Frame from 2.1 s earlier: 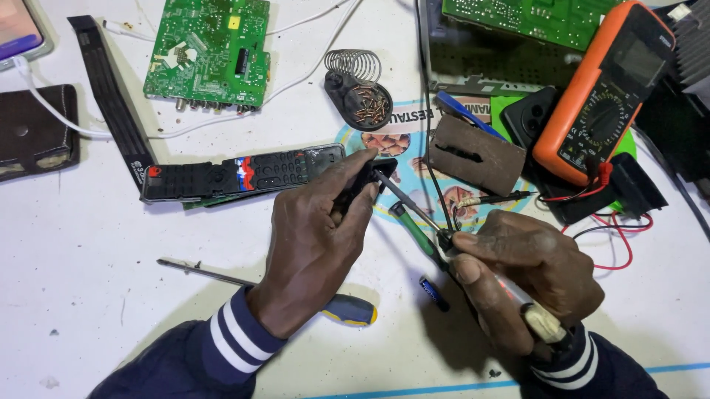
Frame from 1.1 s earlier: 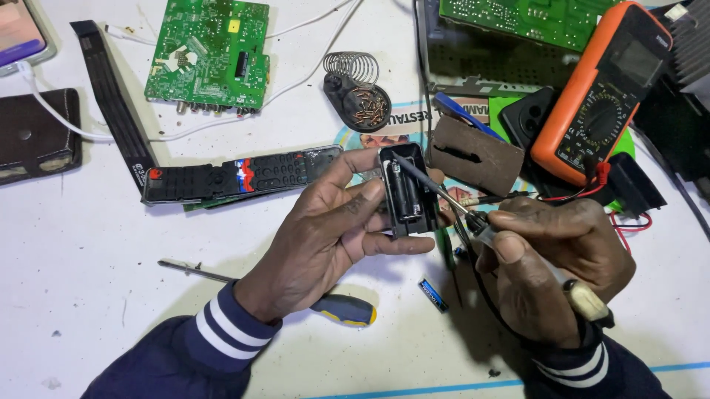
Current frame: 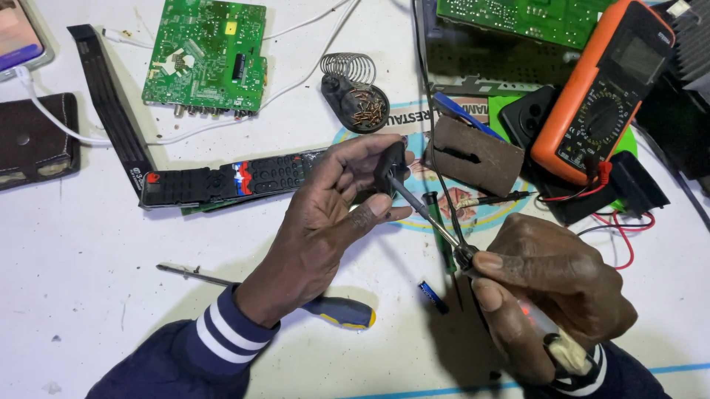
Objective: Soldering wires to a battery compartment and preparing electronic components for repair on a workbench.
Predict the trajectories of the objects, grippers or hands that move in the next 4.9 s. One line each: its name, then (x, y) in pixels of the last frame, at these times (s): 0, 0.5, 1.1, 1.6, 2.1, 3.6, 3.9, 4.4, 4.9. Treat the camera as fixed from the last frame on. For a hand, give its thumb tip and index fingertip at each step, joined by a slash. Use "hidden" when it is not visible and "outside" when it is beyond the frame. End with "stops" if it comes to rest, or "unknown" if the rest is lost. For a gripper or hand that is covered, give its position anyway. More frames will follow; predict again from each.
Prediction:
black plastic battery compartment: (389, 172) (393, 171) (392, 170) (392, 172) (392, 171) hidden hidden (371, 231) (371, 231)
soldering iron: (479, 273) (477, 273) (472, 271) (469, 270) (469, 268) (558, 230) (564, 239) (582, 184) (605, 75)
brown slotted sheet: (474, 156) (474, 156) (474, 156) (474, 156) (474, 156) (476, 166) (474, 169) (452, 143) (452, 143)
left hand: (386, 202)/(392, 141) (386, 202)/(392, 140) (384, 198)/(393, 137) (387, 199)/(394, 138) (386, 199)/(393, 139) (441, 186)/(457, 158) (444, 190)/(454, 156) (431, 162)/(442, 131) (344, 193)/(348, 183)
right hand: (489, 280)/(493, 258) (485, 283)/(486, 266) (474, 280)/(478, 265) (473, 279)/(475, 263) (474, 277)/(474, 262) (537, 214)/(543, 218) (535, 223)/(538, 227) (571, 181)/(585, 167) (709, 111)/(602, 38)

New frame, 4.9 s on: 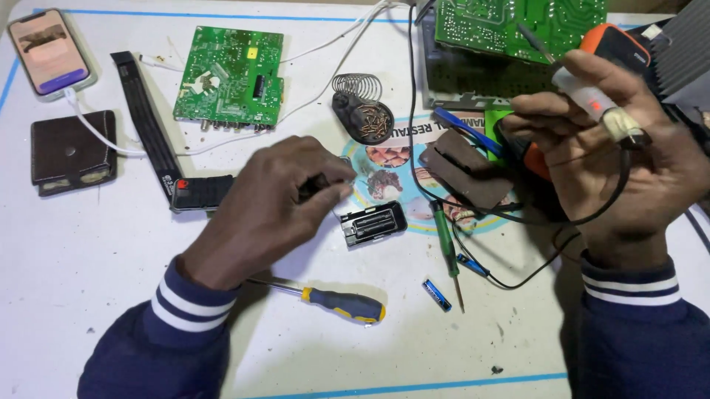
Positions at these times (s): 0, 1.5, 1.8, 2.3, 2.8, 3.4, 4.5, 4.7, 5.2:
black plastic battery compartment: (373, 224) (420, 206) (420, 204) (423, 212) (419, 211) (422, 213) (415, 206) (419, 207) (419, 213)
soldering iron: (577, 89) (486, 148) (484, 149) (464, 166) (452, 179) (457, 166) (491, 170) (496, 174) (495, 176)
left hand: (356, 194)/(358, 186) (403, 193)/(438, 177) (405, 198)/(433, 174) (413, 206)/(422, 186) (412, 207)/(421, 189) (410, 205)/(422, 192) (431, 218)/(407, 182) (433, 224)/(407, 185) (434, 226)/(406, 194)
right hand: (659, 117)/(574, 58) (458, 186)/(465, 171) (457, 185)/(464, 170) (442, 196)/(453, 170) (446, 194)/(456, 191) (439, 187)/(455, 180) (460, 208)/(454, 180) (463, 213)/(462, 189) (463, 212)/(456, 188)

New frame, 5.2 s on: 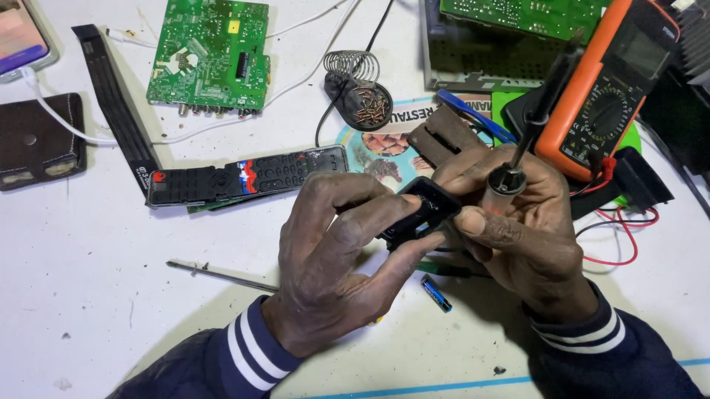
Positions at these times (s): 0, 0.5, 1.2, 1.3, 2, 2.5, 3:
black plastic battery compartment: (417, 214) (414, 216) (387, 203) (387, 208) (388, 216) stops
soldering iron: (507, 177) (502, 172) (555, 98) (582, 84) (496, 117) (477, 121) (434, 86)
left hand: (435, 233)/(403, 199) (438, 235)/(402, 199) (404, 216)/(398, 176) (405, 220)/(397, 179) (396, 238)/(392, 197) (400, 238)/(397, 199) (403, 240)/(400, 200)
right hand: (469, 218)/(461, 189) (466, 214)/(458, 189) (535, 133)/(537, 98) (565, 131)/(585, 76) (517, 130)/(523, 120) (498, 138)/(495, 119) (489, 108)/(468, 72)

